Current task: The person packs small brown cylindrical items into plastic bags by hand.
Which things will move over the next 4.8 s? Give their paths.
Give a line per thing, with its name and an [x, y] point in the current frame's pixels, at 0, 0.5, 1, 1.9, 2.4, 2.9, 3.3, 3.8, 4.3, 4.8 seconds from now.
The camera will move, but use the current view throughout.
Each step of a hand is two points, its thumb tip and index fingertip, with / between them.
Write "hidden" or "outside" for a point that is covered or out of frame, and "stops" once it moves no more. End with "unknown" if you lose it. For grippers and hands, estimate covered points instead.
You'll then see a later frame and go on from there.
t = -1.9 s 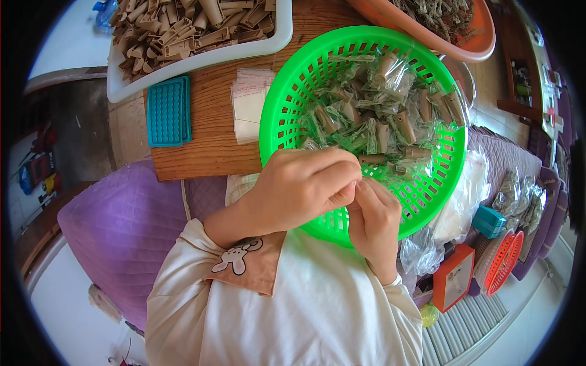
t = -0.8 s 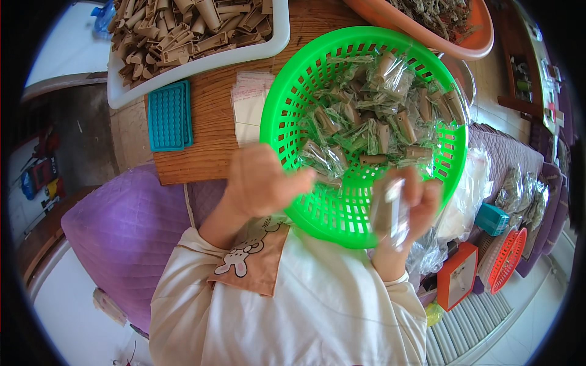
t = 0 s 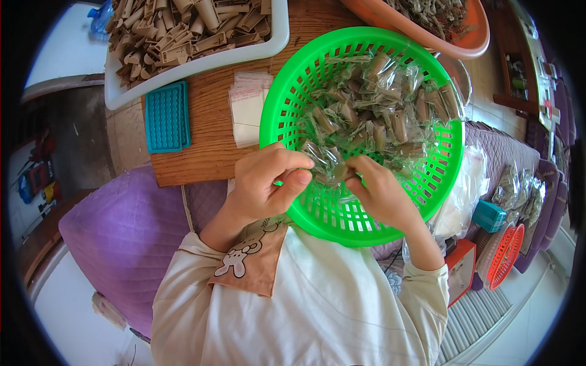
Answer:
brown cylindrical piece: [342, 172] [400, 160] [355, 168] [366, 172] [377, 165] [341, 168] [326, 169] [332, 183] [340, 167] [331, 165]
small clear plastic bag: hidden hidden hidden [247, 92] [230, 104] [306, 165] [315, 168] [324, 184] [333, 181] [337, 164]
left hand: [314, 178]/[308, 164] [363, 223]/[364, 192] [347, 182]/[340, 173] [240, 100]/[235, 103] [224, 116]/[219, 99] [286, 193]/[285, 157] [306, 188]/[302, 152] [322, 195]/[321, 173] [332, 185]/[334, 160] [343, 171]/[343, 148]
right hand: [353, 181]/[352, 169] [412, 165]/[397, 146] [350, 184]/[352, 151] [362, 190]/[366, 158] [366, 179]/[382, 151] [345, 180]/[355, 165] [339, 180]/[337, 158] [347, 185]/[339, 168] [343, 179]/[352, 156] [330, 193]/[342, 164]

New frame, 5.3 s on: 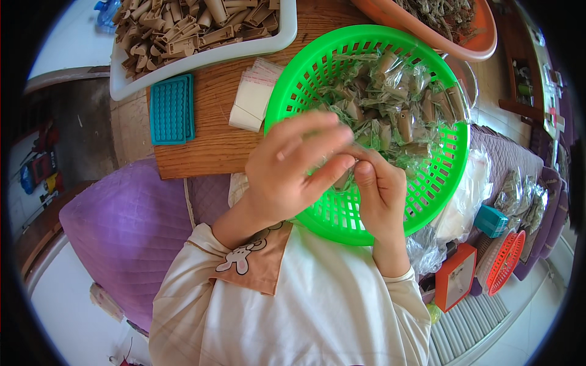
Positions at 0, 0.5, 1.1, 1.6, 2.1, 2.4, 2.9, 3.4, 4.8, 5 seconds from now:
brown cylindrical piece: [344, 174] [338, 168] [354, 229] [435, 125] [435, 125] hidden hidden hidden hidden hidden
small clear plastic bag: [344, 174] [331, 165] [360, 228] [435, 123] [435, 123] hidden hidden hidden hidden hidden
brown cylindrical piece: hidden hidden hidden hidden hidden hidden hidden hidden [352, 181] [365, 167]
left hand: [343, 153]/[341, 127] [293, 114]/[298, 112] [332, 200]/[329, 199] [67, 131]/[51, 141] [87, 115]/[82, 107] [102, 112]/[98, 108] [117, 114]/[126, 104] [121, 118]/[95, 113] [330, 195]/[338, 188] [258, 102]/[237, 88]
right hand: [352, 163]/[343, 146] [343, 174]/[336, 158] [380, 214]/[360, 220] [464, 179]/[455, 149] [457, 115]/[468, 95] [402, 144]/[420, 99] [426, 157]/[422, 141] [388, 137]/[387, 133] [349, 186]/[340, 165] [372, 179]/[368, 155]

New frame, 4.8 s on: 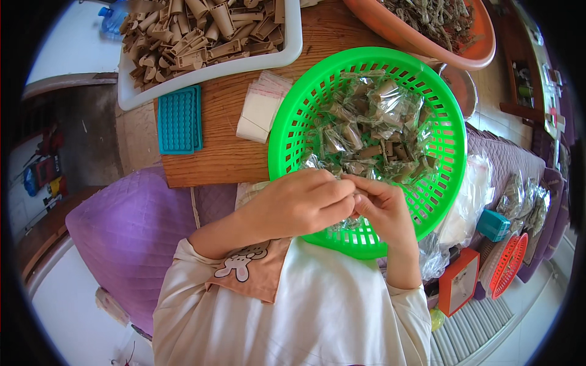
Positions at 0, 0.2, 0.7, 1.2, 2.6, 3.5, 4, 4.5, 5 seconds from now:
brown cylindrical piece: [355, 190] [367, 177] [368, 187] [427, 163] [390, 174] [384, 174] [392, 182] [363, 186] [362, 181]
small clear plastic bag: hidden hidden [248, 91] [220, 99] [339, 179] [339, 186] [351, 188] [337, 185] [338, 184]
left hand: [334, 204]/[341, 198] [265, 115]/[244, 101] [246, 99]/[238, 103] [233, 110]/[222, 97] [332, 209]/[335, 172] [340, 207]/[342, 168] [340, 215]/[346, 170] [340, 207]/[345, 164] [343, 190]/[346, 158]
right hand: [352, 195]/[343, 175] [374, 188]/[370, 165] [373, 203]/[369, 175] [434, 181]/[433, 152] [407, 194]/[402, 186] [396, 188]/[402, 165] [402, 198]/[400, 198] [381, 198]/[381, 182] [372, 191]/[375, 169]

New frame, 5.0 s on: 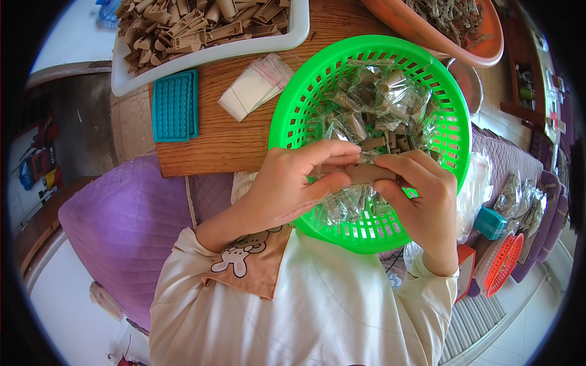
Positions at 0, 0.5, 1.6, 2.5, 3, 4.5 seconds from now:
brown cylindrical piece: [369, 173] [366, 176] [381, 163] [377, 205] [378, 202] [411, 158]
small clear plastic bag: [343, 176] [344, 173] [351, 145] [366, 146] [369, 167] [360, 167]
left hand: [349, 182]/[353, 148] [353, 170]/[353, 134] [348, 142]/[352, 111] [365, 138]/[359, 98] [362, 175]/[365, 159] [353, 180]/[349, 155]
right hand: [379, 184]/[383, 162] [367, 187]/[369, 169] [388, 174]/[401, 159] [394, 206]/[395, 177] [398, 210]/[390, 179] [421, 177]/[437, 148]

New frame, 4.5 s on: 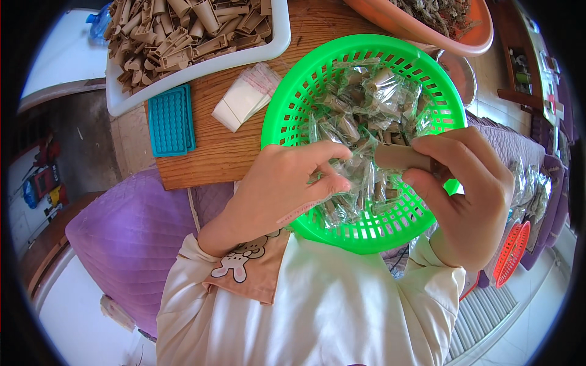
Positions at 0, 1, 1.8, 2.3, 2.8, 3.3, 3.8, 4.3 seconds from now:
brown cylindrical piece: [401, 158] [372, 165] [355, 146] [351, 159] [353, 146] [346, 173] [353, 179] [360, 184]
small clear plastic bag: [353, 169] [345, 169] [352, 154] [365, 162] [361, 146] [346, 160] [357, 179] [352, 183]
left hand: [346, 184]/[341, 158] [358, 193]/[358, 152] [368, 176]/[367, 149] [370, 177]/[376, 148] [374, 159]/[372, 132] [338, 124]/[335, 111] [362, 164]/[375, 151] [332, 141]/[341, 135]
right hand: [413, 176]/[427, 146] [379, 176]/[384, 147] [350, 181]/[369, 136] [350, 185]/[364, 159] [383, 183]/[402, 118] [359, 173]/[360, 147] [358, 175]/[353, 166] [361, 191]/[358, 173]

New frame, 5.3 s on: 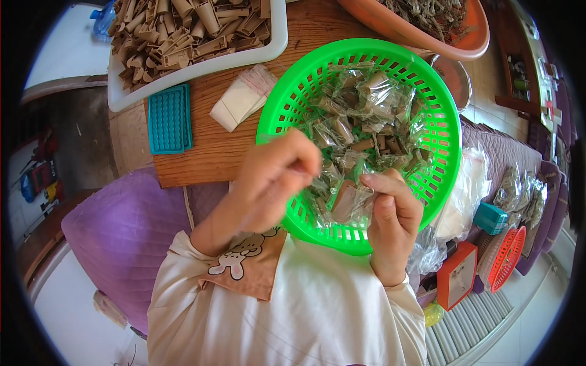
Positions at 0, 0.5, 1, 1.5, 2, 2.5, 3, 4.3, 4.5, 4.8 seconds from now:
brown cylindrical piece: [344, 200] [355, 246] [333, 209] [333, 209] hidden hidden hidden hidden hidden hidden
small clear plastic bag: [352, 199] [360, 243] [331, 208] [331, 208] hidden hidden hidden hidden hidden hidden
brown cylindrical piece: hidden hidden hidden hidden [436, 146] [348, 165] [360, 167] [364, 162] [360, 168] [359, 168]
small clear plastic bag: hidden hidden hidden [241, 86] [226, 97] [331, 195] [339, 169] [338, 167] [340, 171] [342, 175]
left hand: [306, 167]/[308, 164] [330, 220]/[339, 224] [233, 109]/[225, 98] [236, 92]/[226, 90] [215, 102]/[211, 95] [337, 198]/[336, 182] [338, 180]/[338, 161] [347, 182]/[350, 144] [346, 183]/[352, 150] [349, 193]/[353, 161]
right hand: [371, 196]/[360, 180] [377, 201]/[371, 227] [383, 155]/[379, 139] [368, 156]/[369, 152] [441, 156]/[426, 140] [354, 179]/[351, 156] [364, 182]/[364, 157] [373, 170]/[376, 154] [369, 176]/[370, 160] [356, 178]/[369, 163]

